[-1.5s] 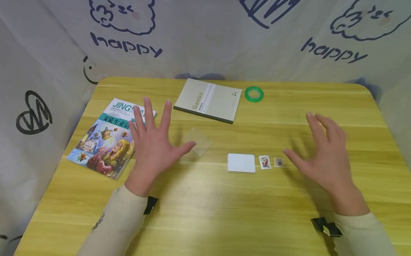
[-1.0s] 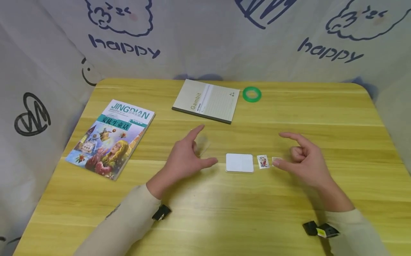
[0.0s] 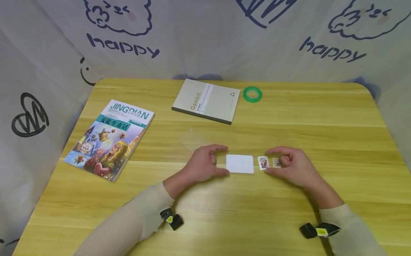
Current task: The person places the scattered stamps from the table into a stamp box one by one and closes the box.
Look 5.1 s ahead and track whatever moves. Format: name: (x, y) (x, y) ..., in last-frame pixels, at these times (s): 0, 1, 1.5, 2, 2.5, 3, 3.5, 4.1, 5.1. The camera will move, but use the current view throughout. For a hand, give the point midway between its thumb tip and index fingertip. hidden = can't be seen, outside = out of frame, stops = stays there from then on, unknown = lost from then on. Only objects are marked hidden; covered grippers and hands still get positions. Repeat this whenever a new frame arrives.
white stamp with red figure: (263, 163) (263, 163) (264, 161) (262, 160) (250, 160) (238, 163) (235, 163) stops
right hand: (261, 161) (260, 162) (261, 161) (260, 160) (248, 160) (237, 163) (234, 163) (233, 163) (238, 161)

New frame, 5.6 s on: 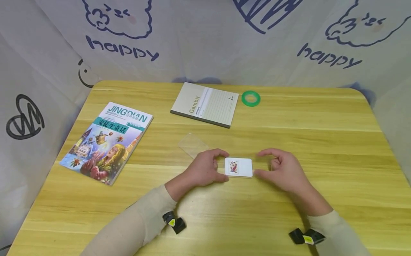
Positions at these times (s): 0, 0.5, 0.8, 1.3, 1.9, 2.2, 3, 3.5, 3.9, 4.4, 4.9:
small tan stamp: (275, 166) (275, 166) (275, 166) (275, 167) (275, 170) (275, 170) (276, 171) (276, 172) (273, 170) (257, 165) (249, 164)
right hand: (251, 163) (264, 165) (269, 167) (271, 166) (270, 167) (271, 167) (271, 169) (270, 170) (267, 166) (252, 161) (244, 161)

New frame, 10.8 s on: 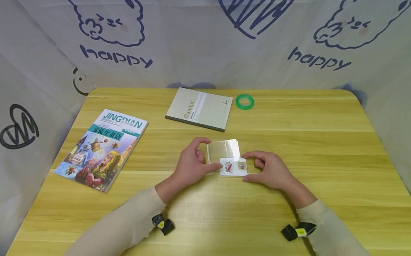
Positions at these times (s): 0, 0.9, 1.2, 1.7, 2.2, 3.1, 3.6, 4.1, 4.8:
clear plastic box lid: (223, 151) (234, 162) (233, 164) stops
left hand: (214, 153) (225, 161) (225, 162) stops

